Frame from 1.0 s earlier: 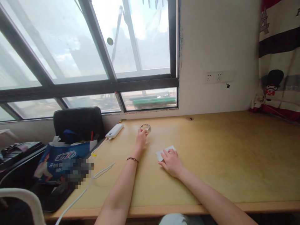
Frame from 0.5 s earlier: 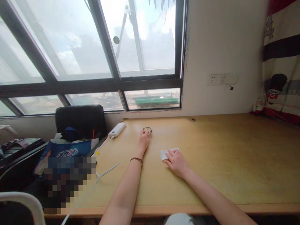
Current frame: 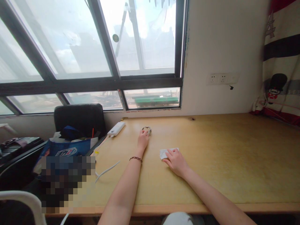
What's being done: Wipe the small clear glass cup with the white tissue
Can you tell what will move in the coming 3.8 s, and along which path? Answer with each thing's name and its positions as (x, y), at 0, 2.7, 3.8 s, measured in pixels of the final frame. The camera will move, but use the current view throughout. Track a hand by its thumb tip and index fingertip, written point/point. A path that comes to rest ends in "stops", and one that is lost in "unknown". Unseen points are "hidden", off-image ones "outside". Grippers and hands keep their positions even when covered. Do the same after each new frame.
white tissue: (168, 154) (142, 152) (141, 151)
left hand: (148, 135)/(149, 131) (144, 161)/(147, 151) (177, 141)/(183, 147)
right hand: (164, 161)/(166, 155) (211, 171)/(211, 158) (174, 143)/(173, 155)

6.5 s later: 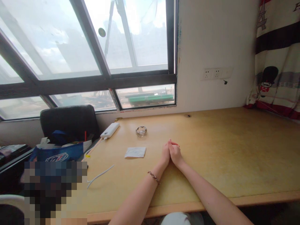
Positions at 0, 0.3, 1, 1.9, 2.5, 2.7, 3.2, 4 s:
white tissue: (135, 153) (135, 153) (141, 147) (172, 139) (176, 138) (176, 138) (171, 141) (168, 144)

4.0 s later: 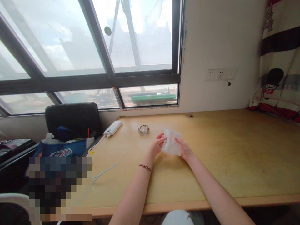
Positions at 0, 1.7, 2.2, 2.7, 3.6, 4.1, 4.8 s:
small clear glass cup: (144, 130) (171, 134) (177, 135) (178, 138) (177, 137) (176, 135) (179, 139)
white tissue: (172, 142) hidden (180, 141) (180, 141) (184, 141) (181, 147) (183, 147)
left hand: (166, 137)/(167, 133) (174, 142)/(176, 141) (177, 146)/(180, 146) (177, 145)/(174, 132) (179, 144)/(172, 134) (178, 142)/(170, 133) (179, 144)/(177, 134)

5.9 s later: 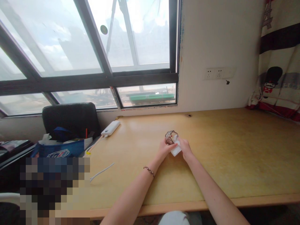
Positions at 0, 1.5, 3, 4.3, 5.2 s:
left hand: (177, 144)/(174, 137) (178, 145)/(175, 137) (177, 144)/(174, 138) (177, 145)/(177, 141) (176, 143)/(178, 143)

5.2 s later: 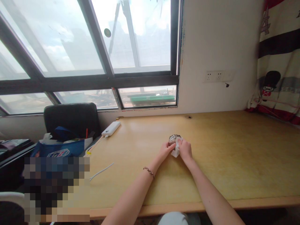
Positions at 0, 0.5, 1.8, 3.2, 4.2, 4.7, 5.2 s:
small clear glass cup: (175, 141) (175, 140) (174, 150) (178, 139) (172, 141) (174, 146) (170, 139)
white tissue: (177, 149) (177, 149) (177, 150) (177, 144) (169, 144) (171, 148) (169, 145)
left hand: (176, 144)/(178, 144) (173, 142)/(176, 146) (173, 142)/(174, 150) (180, 145)/(180, 151) (171, 144)/(172, 147) (171, 144)/(170, 142) (168, 140)/(169, 146)
right hand: (180, 139)/(179, 143) (177, 142)/(178, 143) (174, 143)/(175, 144) (178, 141)/(177, 140) (172, 143)/(176, 142) (173, 143)/(176, 147) (172, 141)/(175, 137)

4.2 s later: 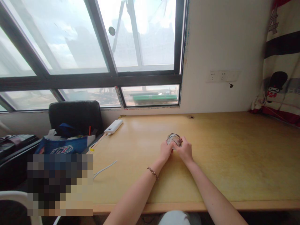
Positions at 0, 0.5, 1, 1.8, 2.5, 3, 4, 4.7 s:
small clear glass cup: (174, 141) (177, 146) (172, 139) (174, 145) (176, 138) (180, 138) (179, 142) (178, 140)
white tissue: (172, 143) (173, 147) (172, 144) (170, 146) (175, 149) (176, 145) (176, 138) (175, 141)
left hand: (173, 143)/(174, 146) (173, 143)/(172, 142) (170, 139)/(171, 146) (170, 142)/(170, 142) (177, 141)/(179, 142) (175, 142)/(177, 140) (177, 142)/(178, 142) (184, 148)/(182, 148)
right hand: (175, 143)/(178, 142) (175, 142)/(179, 147) (175, 140)/(178, 137) (174, 146)/(175, 143) (178, 141)/(180, 135) (182, 141)/(183, 137) (180, 138)/(178, 142) (181, 139)/(180, 144)

